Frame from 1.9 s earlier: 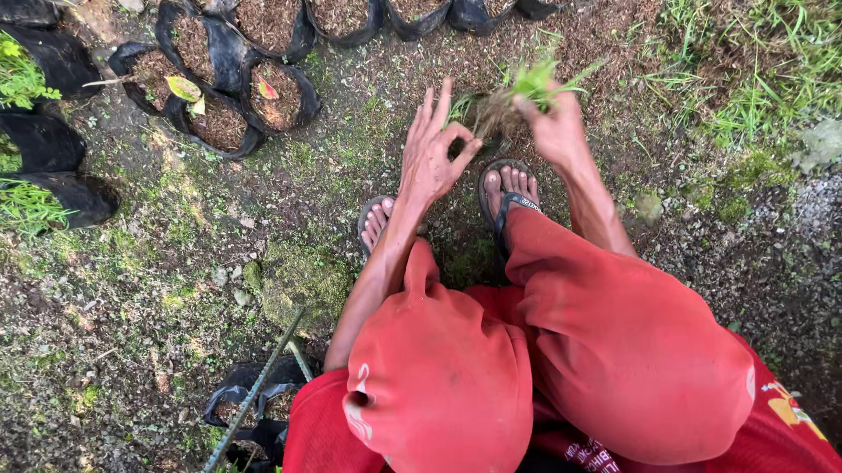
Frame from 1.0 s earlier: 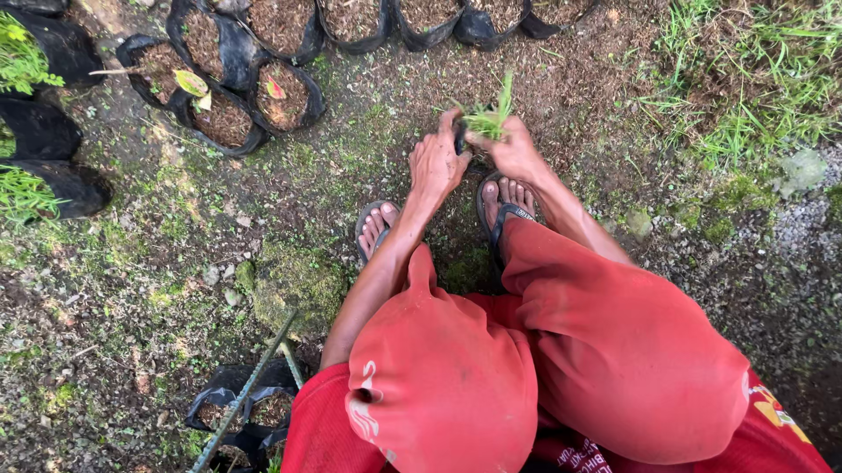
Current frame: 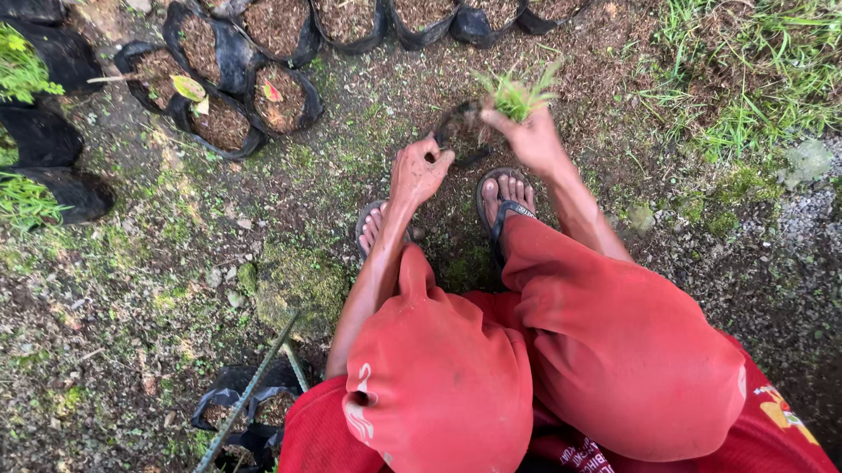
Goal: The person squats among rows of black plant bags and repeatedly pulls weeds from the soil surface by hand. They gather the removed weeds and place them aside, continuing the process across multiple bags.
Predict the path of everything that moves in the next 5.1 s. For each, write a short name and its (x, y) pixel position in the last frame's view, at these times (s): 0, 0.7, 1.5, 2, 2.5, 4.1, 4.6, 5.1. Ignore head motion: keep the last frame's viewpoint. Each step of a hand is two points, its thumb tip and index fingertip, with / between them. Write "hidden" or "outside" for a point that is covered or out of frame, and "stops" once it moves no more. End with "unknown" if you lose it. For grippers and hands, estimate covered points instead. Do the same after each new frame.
black plant bag with reddish soil: (464, 134) (469, 122) (468, 122) (483, 121) (474, 123) outside outside outside
bunch of grassy weeds: (517, 96) (485, 112) (485, 110) (493, 128) (483, 135) hidden hidden hidden
left hand: (450, 155)/(438, 164) (457, 151)/(444, 160) (455, 128)/(449, 147) (476, 157)/(459, 161) (474, 159)/(458, 163) outside outside outside
right hand: (479, 121)/(480, 115) (484, 122)/(485, 117) (485, 131)/(488, 117) (503, 139)/(500, 123) (506, 150)/(500, 132) (554, 89)/(556, 83) unknown

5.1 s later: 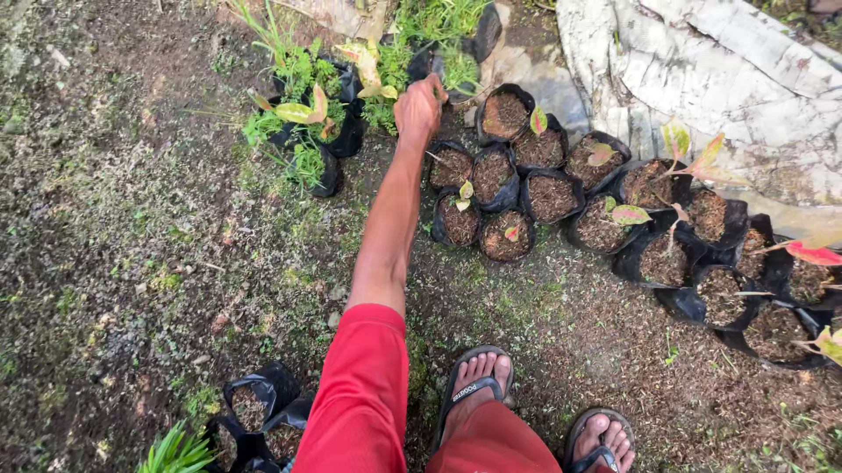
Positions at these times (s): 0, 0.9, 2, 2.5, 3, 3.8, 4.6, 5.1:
black plant bag with dark soil: (457, 76) (680, 432) (695, 437) (685, 426) (701, 426) (707, 437) (704, 444) (697, 438)
bunch of long grassy weeds: (458, 68) (710, 415) (715, 444) (694, 435) outside (714, 442) (726, 445) outside
left hand: (445, 88)/(439, 85) (652, 410)/(647, 398) (664, 435)/(679, 406) (648, 415)/(685, 408) (666, 415)/(684, 404) (679, 412)/(695, 382) (672, 425)/(688, 401) (661, 413)/(676, 393)
right hand: (736, 447)/(739, 445) (674, 430)/(693, 406) (676, 445)/(692, 432) (678, 445)/(675, 428) (715, 465)/(710, 454) (698, 438)/(698, 422) (693, 429)/(704, 425) (764, 455)/(753, 451)

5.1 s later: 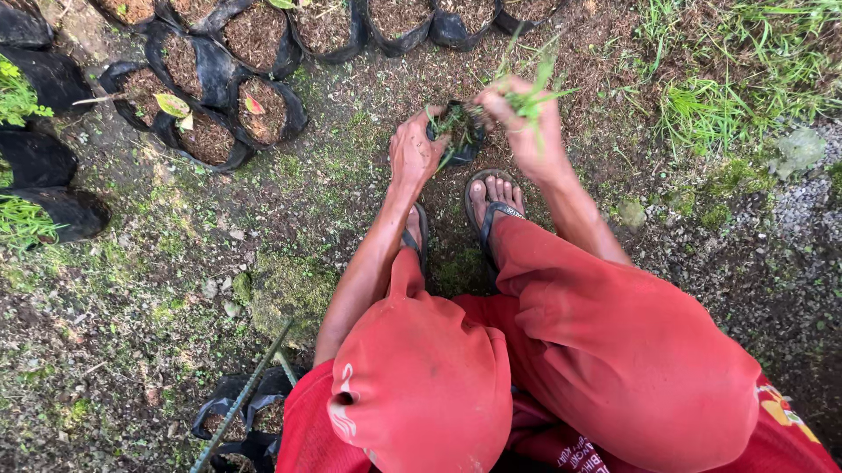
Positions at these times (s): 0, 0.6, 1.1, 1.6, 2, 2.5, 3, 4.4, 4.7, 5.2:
black plant bag with dark soil: (455, 135) (453, 142) (458, 139) (453, 136) (447, 141) (446, 127) (457, 118) (446, 126) (446, 133) (438, 133)
bunch of long grassy weeds: (526, 100) (459, 132) (490, 116) (541, 97) (447, 126) (478, 111) (551, 85) (503, 106) (454, 118) (430, 123)
left hand: (443, 138)/(442, 112) (447, 136)/(454, 109) (446, 134)/(444, 109) (428, 133)/(414, 129) (431, 118)/(422, 117) (433, 120)/(412, 107) (435, 139)/(419, 142) (434, 129)/(432, 94) (429, 126)/(433, 98) (433, 138)/(420, 91)
right hand: (481, 106)/(477, 110) (491, 131)/(481, 116) (467, 114)/(466, 113) (507, 108)/(510, 99) (455, 127)/(455, 119) (455, 120)/(452, 119) (513, 85)/(512, 89) (476, 115)/(480, 115) (463, 125)/(466, 113) (452, 124)/(442, 111)

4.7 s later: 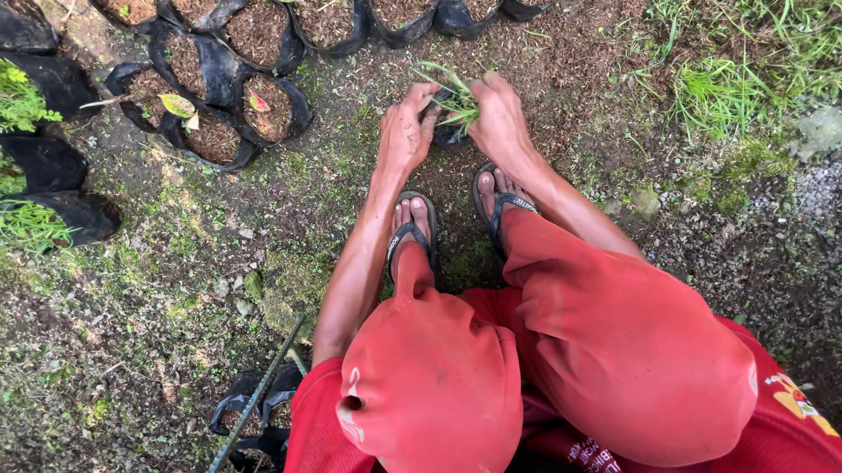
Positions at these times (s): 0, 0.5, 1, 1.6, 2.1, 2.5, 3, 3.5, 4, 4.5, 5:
black plant bag with dark soil: (447, 118) (439, 119) (445, 116) (442, 117) (428, 113) (429, 119) (445, 114) (452, 108) (460, 116) (325, 139) (319, 136)
bunch of long grassy weeds: (455, 102) (430, 108) (518, 83) (449, 110) (425, 102) (428, 120) (470, 91) (439, 150) (515, 60) (498, 71) hidden
left hand: (430, 112)/(432, 82) (434, 124)/(419, 75) (425, 118)/(413, 97) (424, 111)/(409, 111) (417, 108)/(410, 105) (418, 110)/(413, 101) (417, 109)/(414, 109) (415, 112)/(416, 108) (423, 128)/(424, 144) (305, 173)/(320, 179) (295, 178)/(309, 176)
right hand: (465, 109)/(467, 96) (453, 109)/(442, 96) (466, 102)/(463, 97) (463, 111)/(457, 103) (459, 111)/(443, 89) (455, 108)/(437, 100) (461, 107)/(453, 104) (468, 138)/(447, 130) (515, 56)/(515, 53) (501, 68)/(495, 64) (391, 118)/(374, 112)

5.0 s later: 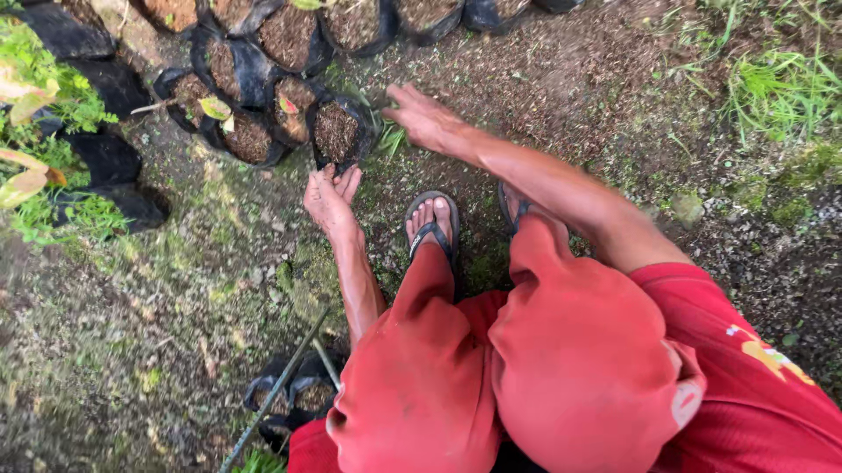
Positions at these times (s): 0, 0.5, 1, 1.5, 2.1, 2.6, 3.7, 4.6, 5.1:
black plant bag with dark soil: (339, 131) (377, 126) (326, 96) stops
small black plant bag with weeds: (116, 210) (116, 210) (116, 210) (116, 210) (139, 186) (442, 129) (461, 139) (442, 129) (439, 124)
bunch of leafy green weeds: (93, 217) (93, 217) (93, 217) (93, 217) (132, 191) (438, 132) (462, 142) (436, 142) (432, 126)
left hand: (317, 174)/(330, 171) (354, 164)/(366, 161) (353, 141)/(366, 140) (109, 229)/(144, 218) (183, 209)/(176, 202) (429, 153)/(432, 149) (447, 134)/(434, 119) (424, 120)/(414, 110) (407, 111)/(400, 121)
right hand: (410, 111)/(393, 105) (464, 121)/(470, 111) (585, 82)/(591, 61) (622, 104)/(647, 81) (575, 143)/(591, 109) (456, 172)/(445, 146) (496, 129)/(501, 103) (465, 104)/(465, 94) (482, 105)/(490, 106)

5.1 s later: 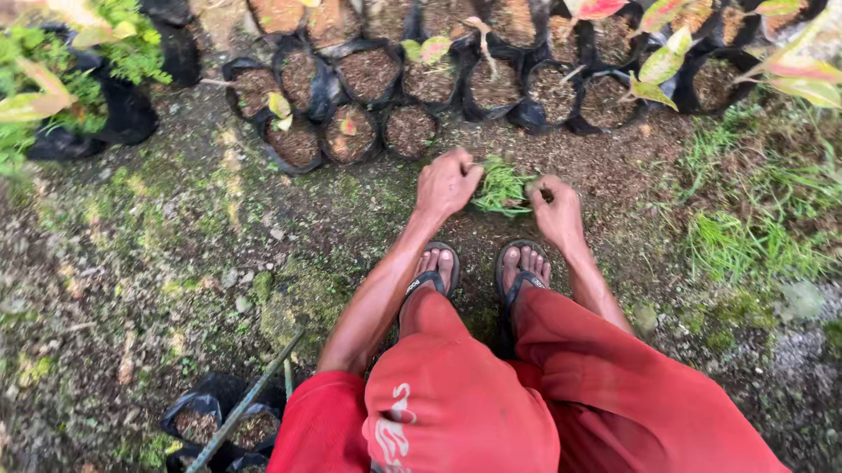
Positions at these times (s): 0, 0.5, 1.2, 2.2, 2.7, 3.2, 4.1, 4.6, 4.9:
bunch of leafy green weeds: (500, 187) (498, 172) (493, 174) (490, 171) (500, 179) (516, 172) (502, 171) (568, 162) (498, 184)
left hand: (475, 169)/(464, 174) (487, 191)/(479, 163) (489, 189)/(486, 166) (491, 194)/(487, 168) (479, 189)/(485, 172) (482, 191)/(487, 173) (487, 195)/(487, 174) (485, 193)/(486, 176) (490, 204)/(482, 182)
right hand: (532, 186)/(535, 189) (502, 196)/(516, 174) (508, 195)/(512, 181) (503, 183)/(502, 179) (516, 184)/(517, 179) (517, 181)/(517, 174) (498, 192)/(507, 175) (546, 173)/(541, 166) (519, 193)/(518, 178)

